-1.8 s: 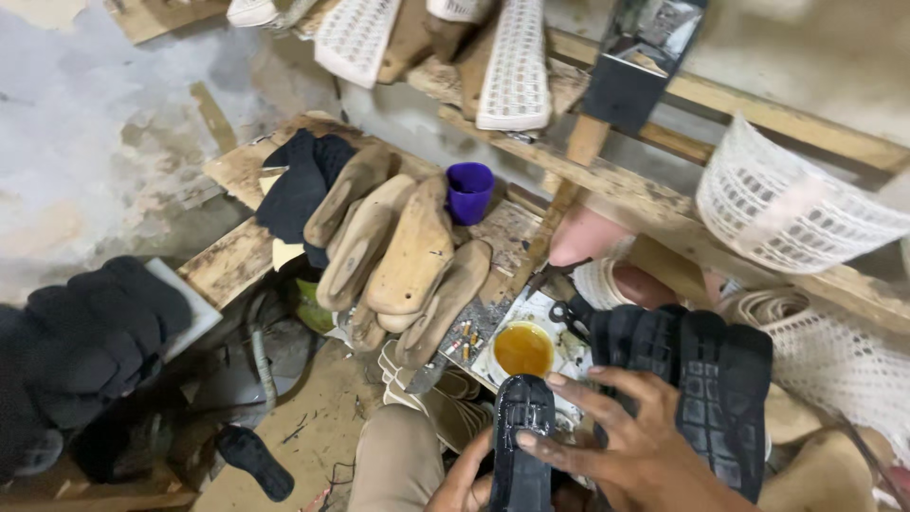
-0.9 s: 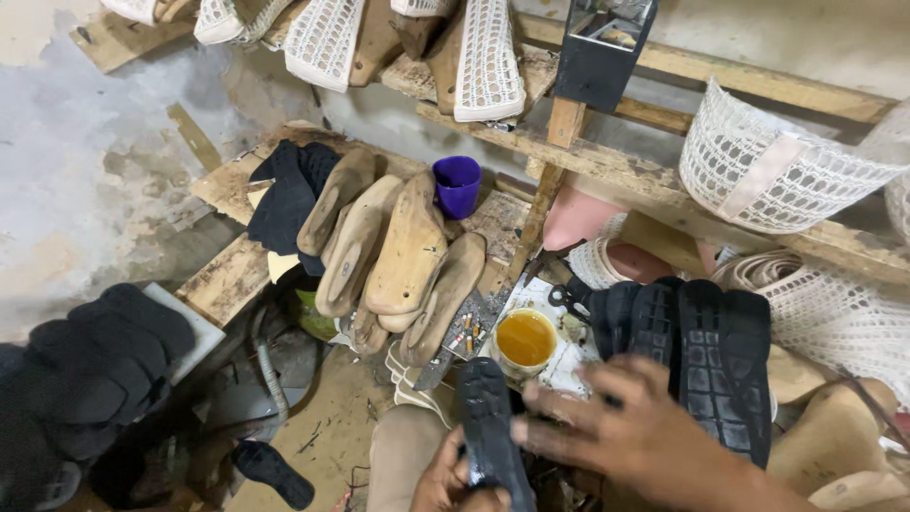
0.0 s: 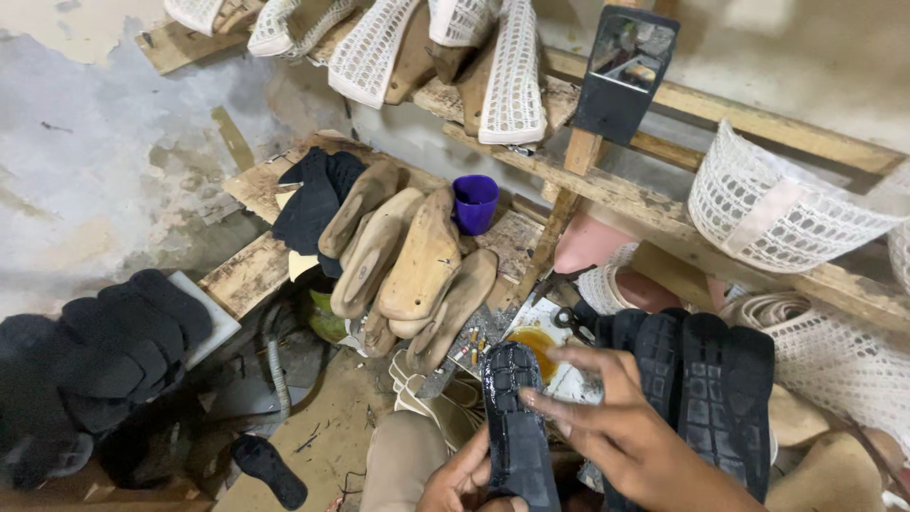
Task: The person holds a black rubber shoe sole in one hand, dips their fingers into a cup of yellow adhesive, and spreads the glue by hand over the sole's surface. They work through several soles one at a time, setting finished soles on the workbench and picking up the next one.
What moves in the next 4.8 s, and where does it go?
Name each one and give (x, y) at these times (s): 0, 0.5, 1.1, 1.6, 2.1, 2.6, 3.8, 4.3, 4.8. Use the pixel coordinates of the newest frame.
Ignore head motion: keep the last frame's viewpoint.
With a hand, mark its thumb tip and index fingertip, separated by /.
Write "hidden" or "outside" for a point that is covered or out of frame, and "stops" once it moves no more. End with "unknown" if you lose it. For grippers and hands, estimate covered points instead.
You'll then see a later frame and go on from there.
black rubber shoe sole: (519, 444) (510, 467) (496, 461) (467, 446) (481, 437) (476, 429) (423, 427) (396, 410) (382, 357)
left hand: (508, 503)/(497, 414) (475, 502)/(492, 420) outside/(468, 413) (475, 491)/(460, 414) (489, 510)/(479, 417) (488, 511)/(479, 412) (466, 471)/(411, 374) (438, 448)/(387, 373) (372, 380)/(327, 311)
right hand: (563, 438)/(527, 418) (563, 426)/(507, 423) (560, 455)/(499, 452) (511, 394)/(505, 366) (540, 446)/(510, 413) (552, 463)/(527, 465) outside/(520, 504) outside/(473, 505) (506, 389)/(512, 361)

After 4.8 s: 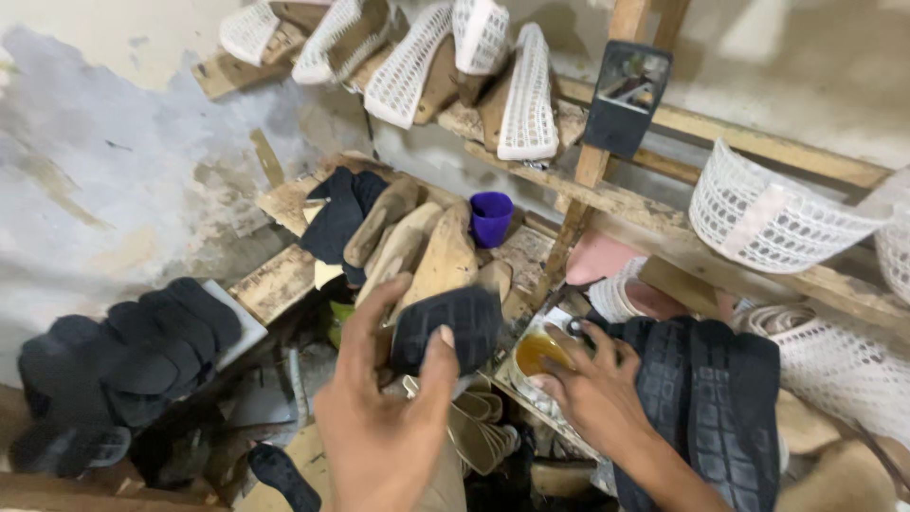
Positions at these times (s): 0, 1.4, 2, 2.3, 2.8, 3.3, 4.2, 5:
black rubber shoe sole: (446, 331) (537, 415) (517, 419) (546, 449) (550, 459) (496, 446) (540, 467) (496, 398)
left hand: (438, 351)/(396, 289) (547, 420)/(535, 356) (523, 420)/(504, 360) (550, 458)/(538, 378) (550, 464)/(539, 393) (508, 450)/(487, 395) (537, 492)/(528, 403) (442, 367)/(479, 348)
right hand: (541, 386)/(546, 360) (593, 421)/(593, 349) (603, 467)/(564, 463) (612, 395)/(573, 375) (630, 384)/(574, 352) (558, 387)/(552, 332) (593, 436)/(535, 397) (567, 448)/(552, 381)

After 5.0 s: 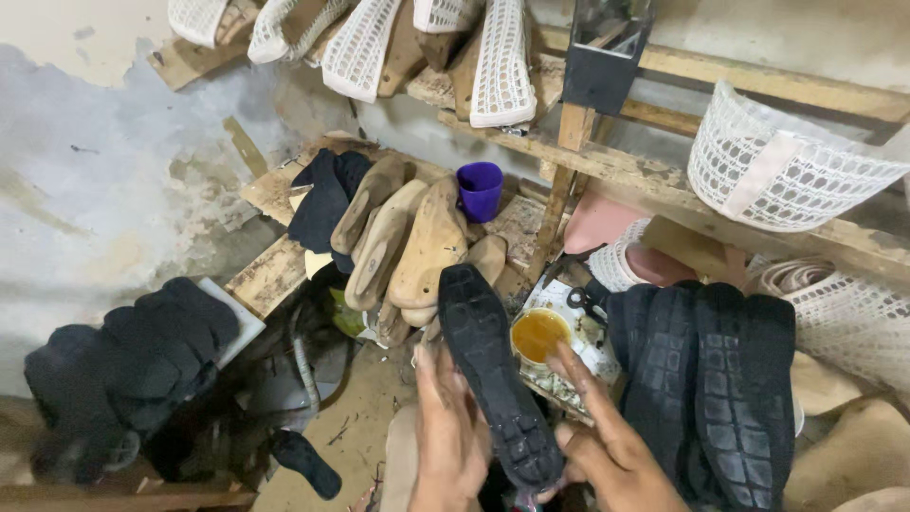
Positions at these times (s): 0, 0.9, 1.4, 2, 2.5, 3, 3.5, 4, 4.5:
black rubber shoe sole: (495, 377) (522, 402) (524, 406) (319, 503) (353, 442) (348, 425) stops
black rubber shoe sole: (727, 391) (727, 391) (727, 391) hidden hidden hidden (733, 379) (584, 447) (430, 450)
left hand: (429, 354)/(469, 330) (429, 383)/(499, 343) (421, 381)/(508, 340) (264, 494)/(294, 479) (310, 426)/(334, 425) (336, 452)/(344, 451) (551, 403)/(555, 384) (553, 438)/(601, 446) (456, 475)/(438, 429)
right hand: (564, 428)/(546, 361) (564, 478)/(514, 466) (546, 411)/(504, 367) unknown

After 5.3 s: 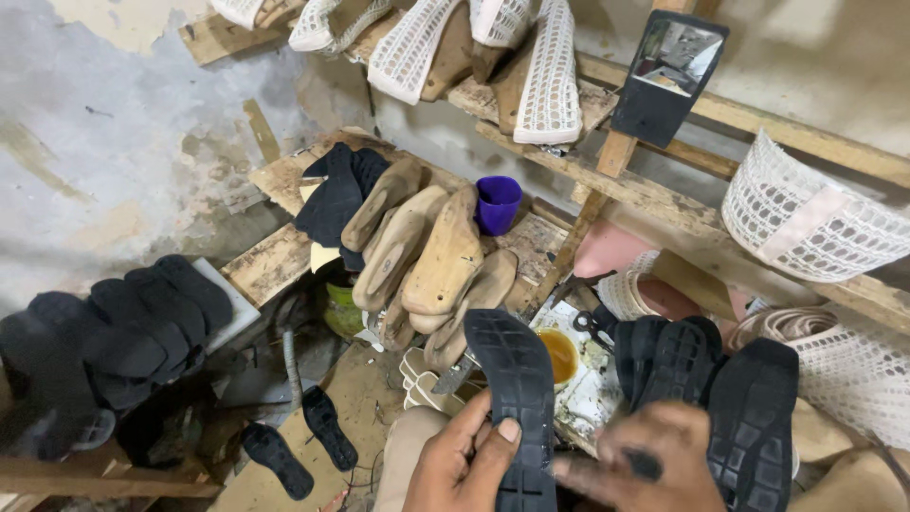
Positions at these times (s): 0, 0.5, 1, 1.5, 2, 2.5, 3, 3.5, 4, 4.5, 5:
black rubber shoe sole: (519, 420) (514, 431) (480, 386) (484, 375) (536, 435) (500, 449) (505, 455) (519, 446) (522, 447) (522, 455) (495, 445)
left hand: (514, 427)/(520, 383) (504, 408)/(512, 375) (503, 400)/(451, 360) (538, 417)/(477, 348) (540, 402)/(502, 350) (505, 480)/(499, 433) (506, 481)/(492, 424) (515, 483)/(503, 407) (518, 488)/(504, 405) (518, 488)/(508, 410) (491, 456)/(486, 407)
right hand: (567, 472)/(554, 460) (556, 497)/(556, 484) (564, 471)/(576, 463) (587, 493)/(576, 457) (570, 497)/(620, 394) (543, 394)/(546, 345) (569, 403)/(564, 384) (576, 415)/(547, 400) (594, 425)/(558, 408) (569, 440)/(542, 428) (566, 401)/(549, 353)

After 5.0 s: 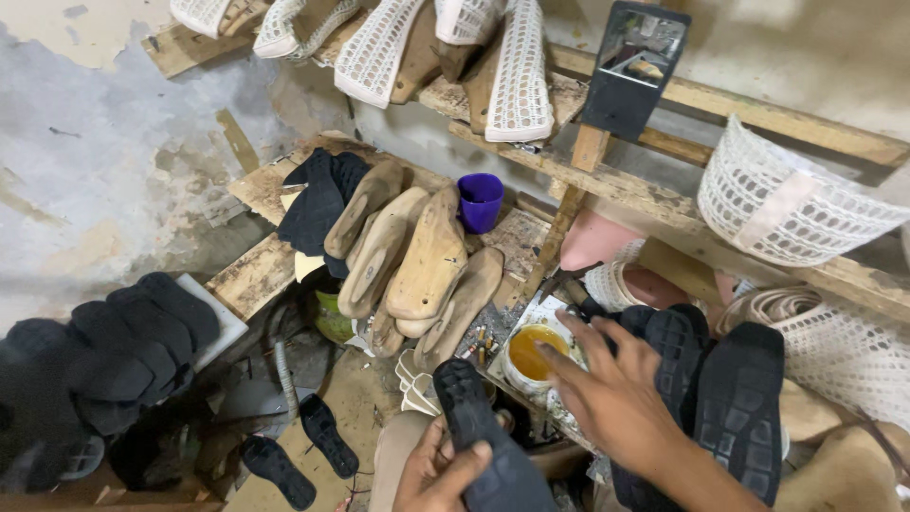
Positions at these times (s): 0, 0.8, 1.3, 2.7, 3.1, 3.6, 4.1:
black rubber shoe sole: (486, 448) (508, 425) (491, 419) (475, 389) (420, 365) (428, 335) (530, 431)
left hand: (485, 457)/(478, 407) (508, 481)/(503, 407) (489, 442)/(481, 385) (496, 404)/(439, 345) (466, 382)/(390, 340) (427, 365)/(381, 299) (523, 403)/(526, 358)
right hand: (556, 398)/(536, 351) (567, 423)/(534, 406) (562, 462)/(537, 436) (578, 471)/(565, 452) (545, 465)/(519, 432) (530, 387)/(532, 352) (602, 410)/(578, 373)

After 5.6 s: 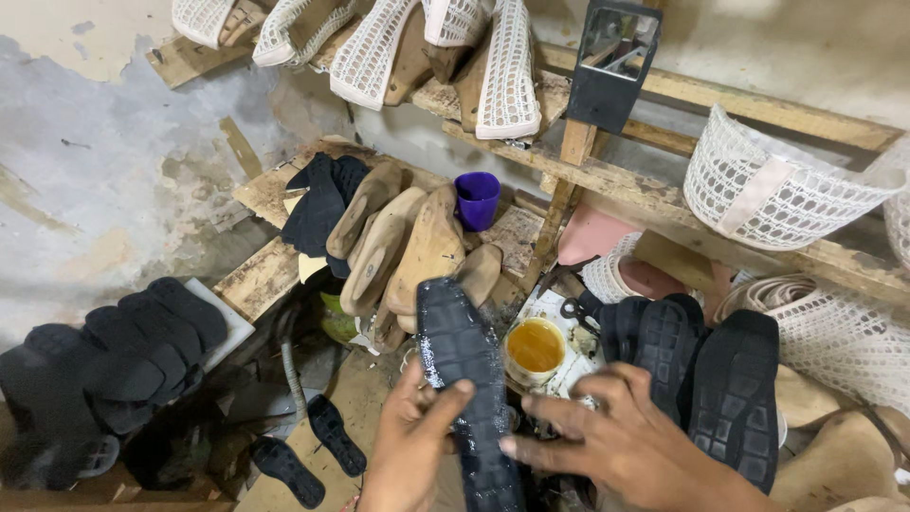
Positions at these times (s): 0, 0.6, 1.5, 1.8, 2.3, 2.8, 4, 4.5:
black rubber shoe sole: (469, 391) (490, 433) (460, 417) (451, 422) (494, 415) (472, 437) (342, 469) (326, 423)
left hand: (463, 387)/(454, 360) (490, 456)/(467, 377) (438, 396)/(458, 377) (381, 404)/(459, 381) (417, 398)/(491, 371) (397, 399)/(465, 367) (311, 446)/(319, 449) (327, 453)/(334, 447)
right hand: (577, 437)/(514, 431) (547, 385)/(520, 365) (556, 376)/(531, 333) (540, 364)/(541, 353) (562, 439)/(490, 418) outside (596, 397)/(587, 384) (662, 396)/(691, 344)

